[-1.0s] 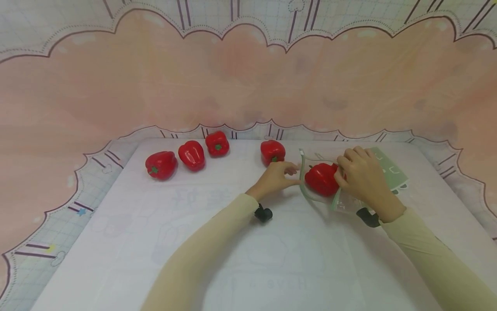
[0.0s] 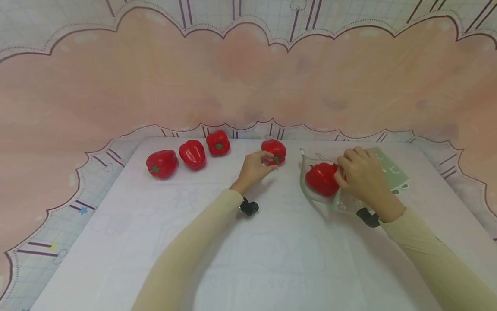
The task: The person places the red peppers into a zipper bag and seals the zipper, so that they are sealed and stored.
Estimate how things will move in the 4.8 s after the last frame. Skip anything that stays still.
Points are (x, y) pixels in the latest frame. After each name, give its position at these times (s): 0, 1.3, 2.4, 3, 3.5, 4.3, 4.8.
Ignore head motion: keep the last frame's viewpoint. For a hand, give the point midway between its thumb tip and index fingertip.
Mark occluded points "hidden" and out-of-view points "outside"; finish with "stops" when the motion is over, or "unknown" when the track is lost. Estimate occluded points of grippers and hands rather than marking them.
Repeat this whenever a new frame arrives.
left hand: (270, 162) (258, 153) (259, 150) (254, 151) (256, 153) (256, 150) (258, 148)

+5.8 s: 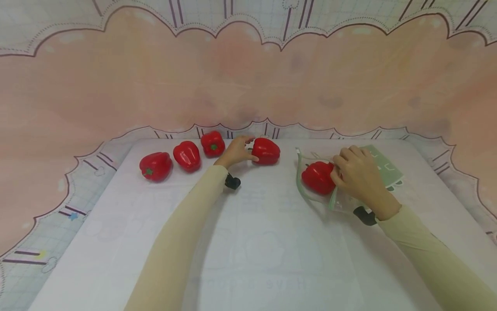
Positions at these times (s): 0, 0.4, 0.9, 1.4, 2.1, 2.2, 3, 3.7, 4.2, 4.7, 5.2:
red bell pepper: (266, 151) (266, 152) (267, 153) (268, 153) (277, 156) (280, 157) (294, 176) (303, 179) (308, 178) (312, 176) (315, 174)
left hand: (252, 148) (253, 149) (254, 151) (255, 152) (264, 155) (266, 156) (280, 173) (289, 177) (294, 175) (296, 173) (299, 172)

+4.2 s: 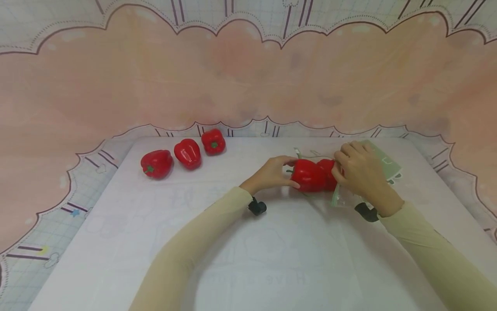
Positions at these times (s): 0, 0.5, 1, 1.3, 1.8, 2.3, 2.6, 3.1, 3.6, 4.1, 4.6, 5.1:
red bell pepper: (308, 175) (311, 173) (315, 171) (318, 169) (322, 172) stops
left hand: (294, 173) (296, 171) (299, 170) (300, 168) (306, 171) (303, 172) (300, 173) (289, 170) (276, 165) (256, 157) (227, 145) (215, 145)

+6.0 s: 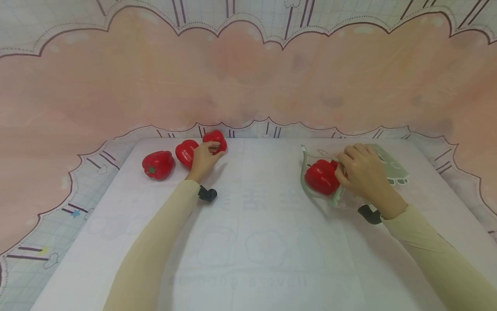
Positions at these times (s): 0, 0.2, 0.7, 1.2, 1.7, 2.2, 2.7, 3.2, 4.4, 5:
red bell pepper: (214, 142) (215, 143) (214, 150) (214, 151) (215, 151) (220, 151) (222, 150) (223, 151) (229, 148) (245, 147)
left hand: (217, 148) (217, 149) (209, 154) (201, 154) (201, 150) (207, 149) (210, 147) (211, 149) (217, 147) (232, 146)

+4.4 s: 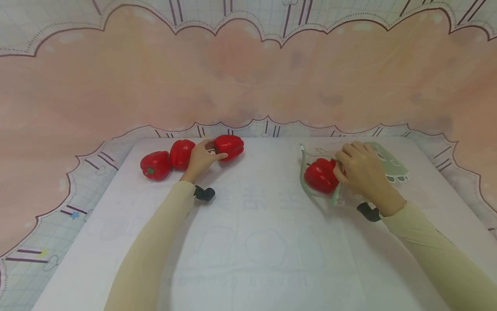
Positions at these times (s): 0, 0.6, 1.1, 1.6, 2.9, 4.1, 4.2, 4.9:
red bell pepper: (228, 148) (244, 146) (262, 152) (280, 158) (294, 164) (306, 169) stops
left hand: (216, 146) (231, 145) (249, 151) (267, 157) (280, 163) (292, 166) stops

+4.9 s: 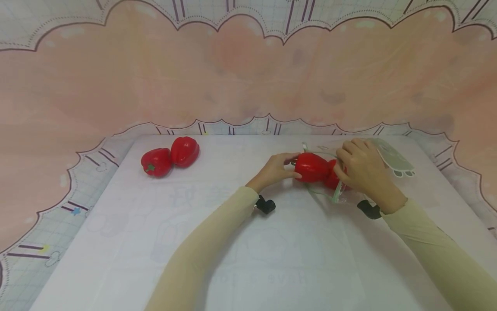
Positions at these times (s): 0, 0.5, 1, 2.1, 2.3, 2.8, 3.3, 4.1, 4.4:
red bell pepper: (311, 168) (316, 169) (318, 168) (326, 168) stops
left hand: (296, 164) (299, 166) (299, 164) (307, 163) (310, 165) (308, 168) (298, 166) (269, 166) (256, 163)

